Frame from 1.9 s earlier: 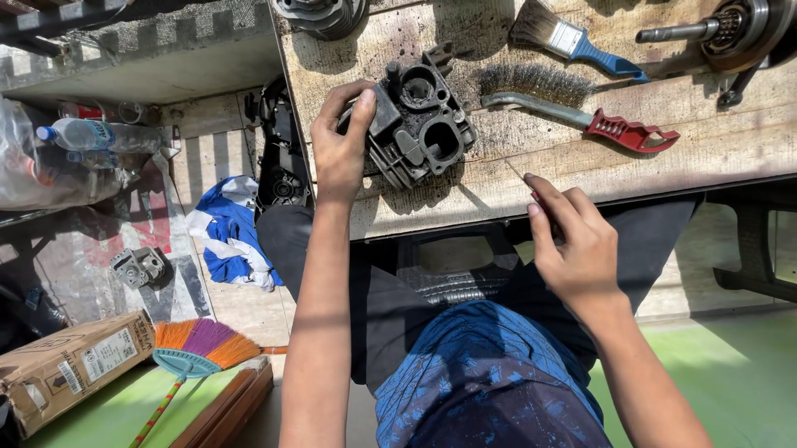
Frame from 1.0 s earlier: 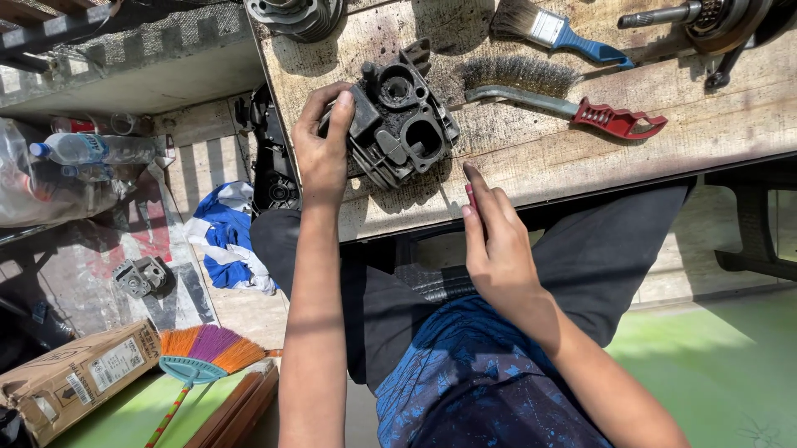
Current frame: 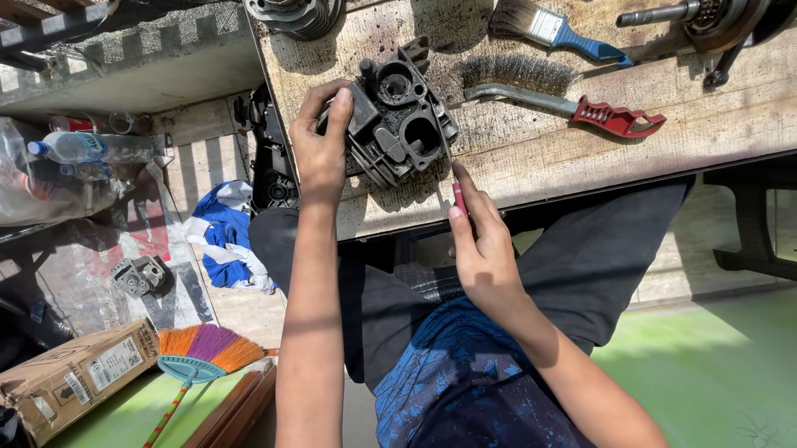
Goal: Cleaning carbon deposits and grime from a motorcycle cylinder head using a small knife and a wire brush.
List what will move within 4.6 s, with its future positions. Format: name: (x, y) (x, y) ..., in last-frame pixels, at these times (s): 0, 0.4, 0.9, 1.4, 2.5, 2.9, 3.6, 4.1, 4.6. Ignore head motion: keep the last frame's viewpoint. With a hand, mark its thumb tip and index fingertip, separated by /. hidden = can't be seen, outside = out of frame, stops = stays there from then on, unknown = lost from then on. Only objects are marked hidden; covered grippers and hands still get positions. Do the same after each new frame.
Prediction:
small knife with pink-red handle: (456, 184) (463, 190) (507, 119) (479, 104) (458, 115) (456, 119) (481, 103) (463, 131) (459, 137)
left hand: (347, 97)/(354, 86) (351, 94)/(356, 87) (360, 97)/(365, 86) stops
right hand: (455, 209)/(457, 165) (460, 215)/(463, 171) (548, 127)/(523, 110) (540, 95)/(485, 75) (527, 109)/(468, 88) (513, 115)/(466, 94) (489, 101)/(495, 77) (501, 127)/(481, 107) (507, 145)/(474, 111)

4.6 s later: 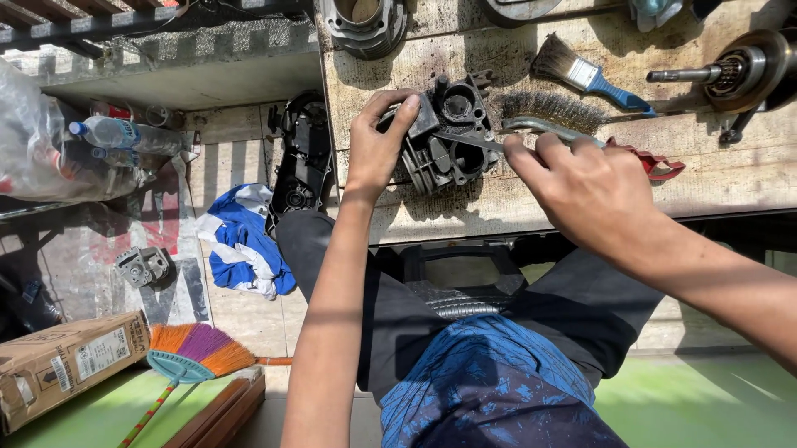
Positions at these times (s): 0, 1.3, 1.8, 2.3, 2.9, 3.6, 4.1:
small knife with pink-red handle: (501, 147) (496, 163) (484, 172) (485, 180) (500, 156) (508, 154) (483, 157)
right hand: (544, 159)/(518, 125) (517, 202)/(508, 150) (497, 201)/(494, 154) (500, 217)/(502, 165) (532, 191)/(512, 159) (545, 179)/(517, 146) (512, 201)/(496, 144)

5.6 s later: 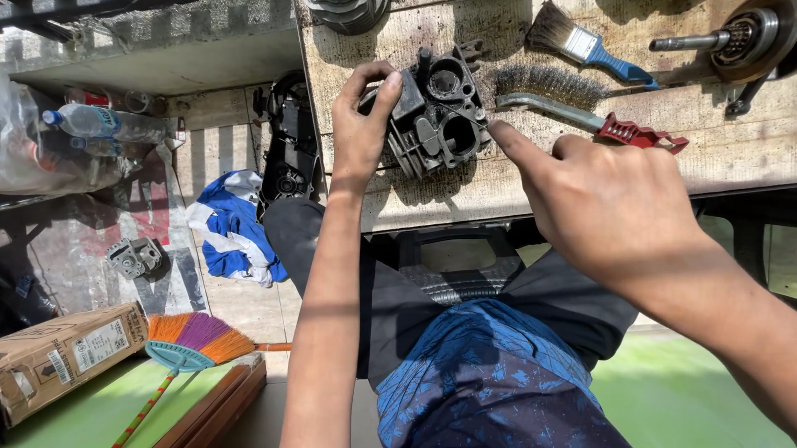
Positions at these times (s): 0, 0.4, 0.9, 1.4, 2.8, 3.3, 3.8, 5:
small knife with pink-red handle: (484, 126) (485, 147) (460, 155) (488, 142) (485, 132) (496, 141) (474, 123) (459, 127)
right hand: (534, 159)/(500, 111) (519, 185)/(498, 137) (479, 202)/(474, 148) (525, 170)/(493, 128) (527, 156)/(489, 117) (535, 165)/(495, 129) (532, 159)/(487, 117) (513, 152)/(470, 115)

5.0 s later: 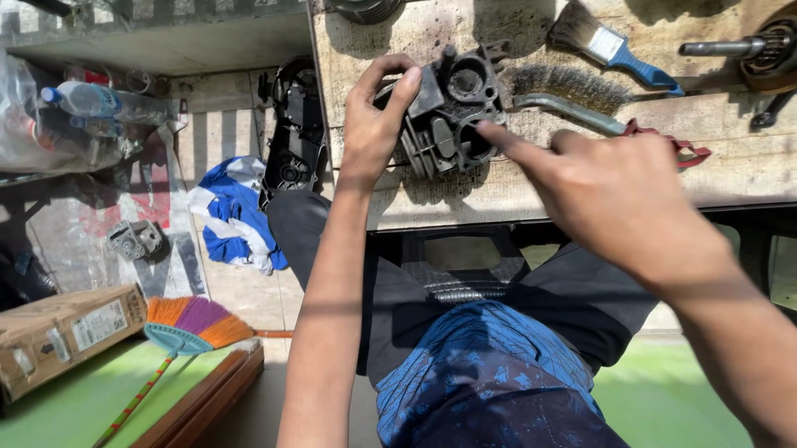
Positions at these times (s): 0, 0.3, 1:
small knife with pink-red handle: (479, 126) (489, 135) (518, 151)
right hand: (535, 154)/(492, 113) (549, 171)/(502, 126) (563, 180)/(532, 140)

